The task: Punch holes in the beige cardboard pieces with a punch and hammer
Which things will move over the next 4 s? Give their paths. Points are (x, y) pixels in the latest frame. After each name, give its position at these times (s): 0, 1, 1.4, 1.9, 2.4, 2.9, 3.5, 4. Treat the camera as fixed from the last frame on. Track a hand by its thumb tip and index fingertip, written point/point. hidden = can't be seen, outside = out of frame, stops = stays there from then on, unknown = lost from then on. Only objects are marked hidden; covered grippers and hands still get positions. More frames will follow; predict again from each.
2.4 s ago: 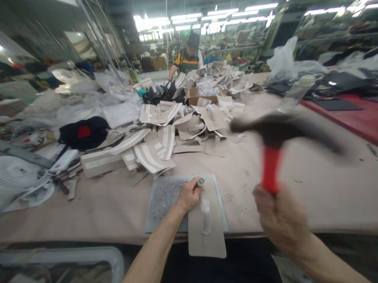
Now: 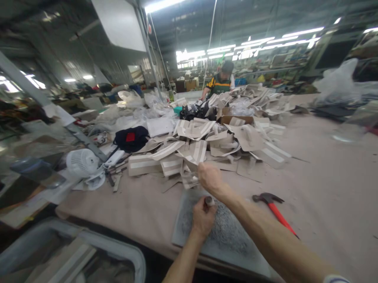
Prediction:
red-handled claw hammer: (281, 219) (281, 219) (293, 234) (288, 236) (271, 215) (268, 223) (281, 233) (281, 233)
metal hole punch: (209, 204) (215, 196) (219, 198) (222, 199) (223, 203) (225, 202) (224, 201) (212, 183)
beige cardboard piece with handle: (190, 161) (235, 246) (235, 247) (235, 247) (235, 247) (235, 247) (234, 249) (242, 258)
left hand: (214, 205)/(213, 201) (223, 199)/(219, 196) (226, 202)/(222, 198) (225, 204)/(225, 200) (225, 208)/(227, 206) (225, 209)/(227, 207) (228, 208)/(227, 203) (221, 184)/(216, 183)
right hand: (201, 170)/(201, 172) (262, 271)/outside (299, 250)/(307, 252) (278, 237)/(284, 243) (278, 225)/(287, 235) (274, 240)/(284, 248) (231, 255)/(223, 246) (233, 248)/(225, 239)

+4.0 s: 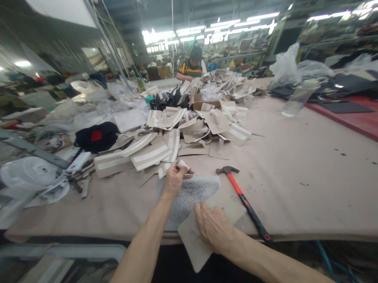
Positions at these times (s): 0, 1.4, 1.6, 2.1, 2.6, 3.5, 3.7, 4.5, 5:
red-handled claw hammer: (242, 198) (242, 198) (242, 198) (242, 198) (242, 198) (240, 196) (241, 186) (240, 196) (242, 192)
metal hole punch: (182, 167) (149, 179) (147, 178) (167, 176) (200, 180) (204, 182) (206, 183) (205, 187) (208, 184)
beige cardboard piece with handle: (210, 223) (184, 263) (201, 209) (207, 210) (209, 221) (210, 221) stops
left hand: (189, 166)/(187, 166) (157, 176)/(153, 175) (156, 175)/(152, 174) (175, 176)/(171, 172) (205, 183)/(203, 179) (207, 186)/(207, 186) (207, 188)/(208, 187) (206, 190)/(209, 188) (209, 191)/(209, 191)
right hand: (203, 217)/(197, 212) (188, 222)/(187, 233) (208, 191)/(205, 188) (211, 192)/(209, 190) (203, 201)/(205, 201) (238, 200)/(237, 201) (238, 187)/(242, 196) (247, 205)/(254, 213) (220, 204)/(223, 192)

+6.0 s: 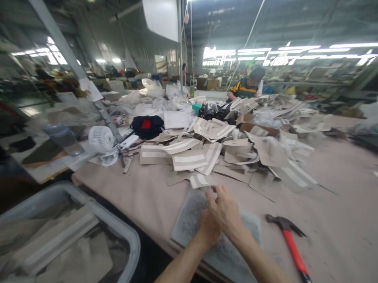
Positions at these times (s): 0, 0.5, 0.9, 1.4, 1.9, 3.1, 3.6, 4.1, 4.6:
red-handled claw hammer: (294, 250) (294, 250) (294, 250) (294, 250) (311, 275) outside (301, 266) outside outside
metal hole punch: (227, 214) (218, 209) (204, 206) (232, 212) (235, 214) (239, 219) (238, 221) (226, 202) (239, 214)
beige cardboard piece with handle: (200, 181) (205, 181) (249, 226) (233, 264) (240, 272) (240, 272) (240, 272) (234, 270) outside
left hand: (227, 212)/(227, 208) (222, 215)/(222, 212) (211, 208)/(209, 206) (240, 218)/(235, 209) (241, 221)/(238, 216) (239, 227)/(243, 225) (240, 228)/(243, 226) (236, 207)/(230, 203) (246, 224)/(243, 216)
right hand: (206, 194)/(208, 189) (215, 174)/(216, 177) (258, 252)/(248, 247) outside/(219, 273) outside/(309, 278) outside (307, 281)/outside (241, 266)/(235, 259) (237, 247)/(241, 235)

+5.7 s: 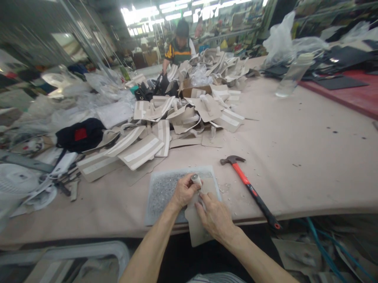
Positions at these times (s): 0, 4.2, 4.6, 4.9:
metal hole punch: (196, 180) hidden (159, 189) (175, 172)
beige cardboard piece with handle: (204, 214) outside outside hidden
beige cardboard piece with handle: (124, 142) hidden (201, 190) (206, 203)

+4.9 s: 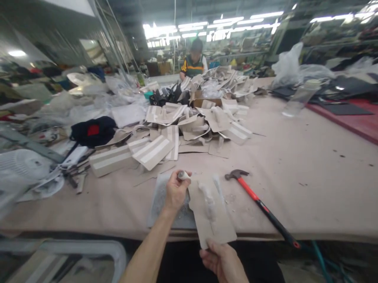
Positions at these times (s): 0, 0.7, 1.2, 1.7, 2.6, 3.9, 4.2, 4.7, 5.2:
red-handled claw hammer: (258, 201) (258, 201) (258, 201) (258, 201) (227, 178) (248, 200) stops
metal hole punch: (184, 176) (193, 177) (195, 176) (197, 178) (199, 182) (169, 160) (189, 170) (201, 178) (203, 178)
beige cardboard piece with handle: (211, 211) (201, 214) (201, 214) (204, 218) (204, 218) (199, 205) (211, 211) (212, 215) (214, 216)
left hand: (190, 179)/(186, 173) (200, 178)/(198, 176) (200, 179)/(199, 176) (201, 182)/(201, 180) (201, 186)/(202, 185) (179, 161)/(176, 161) (197, 173)/(194, 170) (207, 181)/(205, 178) (208, 181)/(207, 179)
right hand: (205, 239)/(207, 242) (201, 210)/(200, 201) (201, 211)/(201, 203) (224, 199)/(226, 189) (233, 182)/(240, 188) (211, 195)/(207, 194) (207, 200)/(210, 191) (216, 200)/(217, 190) (244, 204)/(245, 204)

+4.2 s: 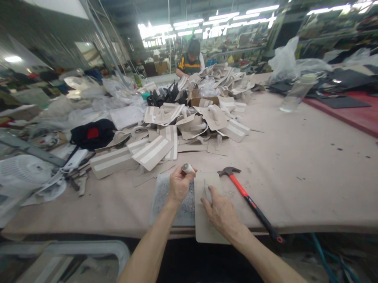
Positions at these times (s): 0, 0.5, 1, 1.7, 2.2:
red-handled claw hammer: (247, 197) (247, 197) (246, 196) (240, 183) (243, 186)
metal hole punch: (188, 169) (200, 176) (202, 176) (205, 179) (207, 177)
left hand: (195, 172)/(193, 169) (206, 179)/(205, 176) (207, 179)/(206, 177) (208, 182)/(209, 182) (208, 184)/(209, 183)
right hand: (206, 197)/(209, 188) (215, 197)/(216, 187) (243, 200)/(244, 200) (245, 185)/(250, 192) (244, 194)/(247, 199)

